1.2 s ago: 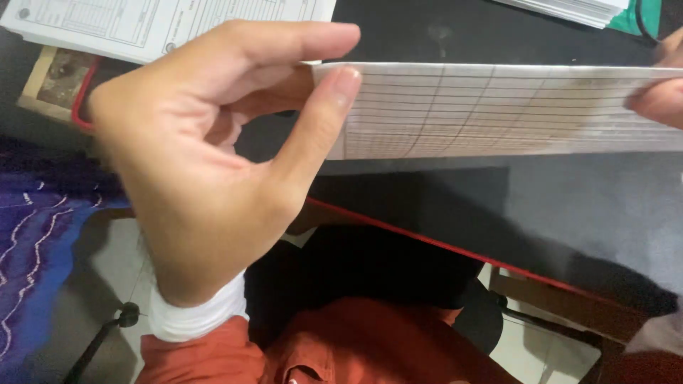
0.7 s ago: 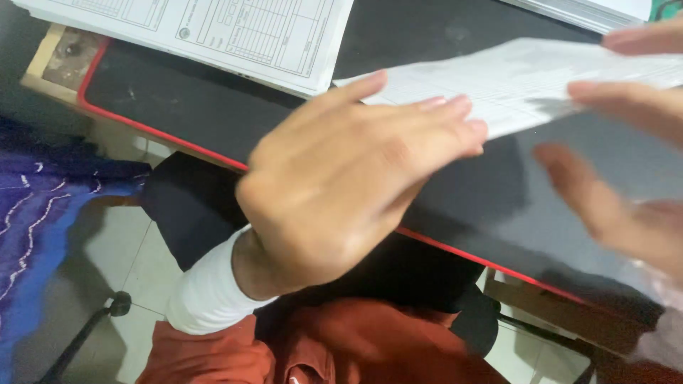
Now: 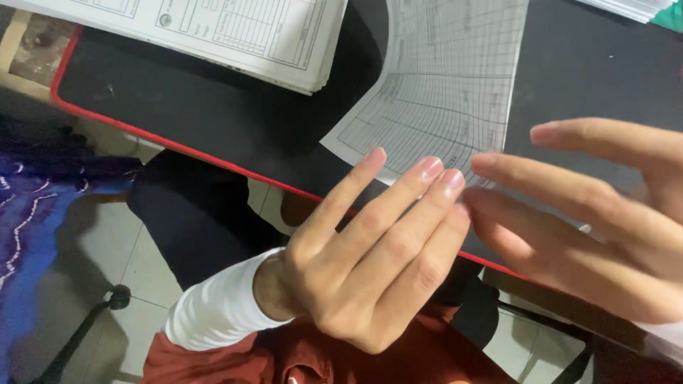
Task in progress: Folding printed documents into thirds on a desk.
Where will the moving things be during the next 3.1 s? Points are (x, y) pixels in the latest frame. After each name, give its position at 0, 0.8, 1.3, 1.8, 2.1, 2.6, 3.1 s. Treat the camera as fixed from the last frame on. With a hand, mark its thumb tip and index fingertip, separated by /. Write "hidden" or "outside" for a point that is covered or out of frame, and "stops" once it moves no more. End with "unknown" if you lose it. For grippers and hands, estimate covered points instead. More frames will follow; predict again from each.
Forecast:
printed form sheet: (448, 83) (451, 87) (476, 107) (374, 80) (357, 86) (448, 120) (477, 126)
left hand: (451, 226)/(463, 212) (434, 229)/(445, 230) (415, 221)/(414, 224) (220, 71)/(223, 80) (197, 43)/(205, 46) (430, 222)/(419, 193) (423, 221)/(429, 226)
right hand: (480, 211)/(471, 197) (519, 227)/(496, 180) (588, 91)/(592, 56) unknown

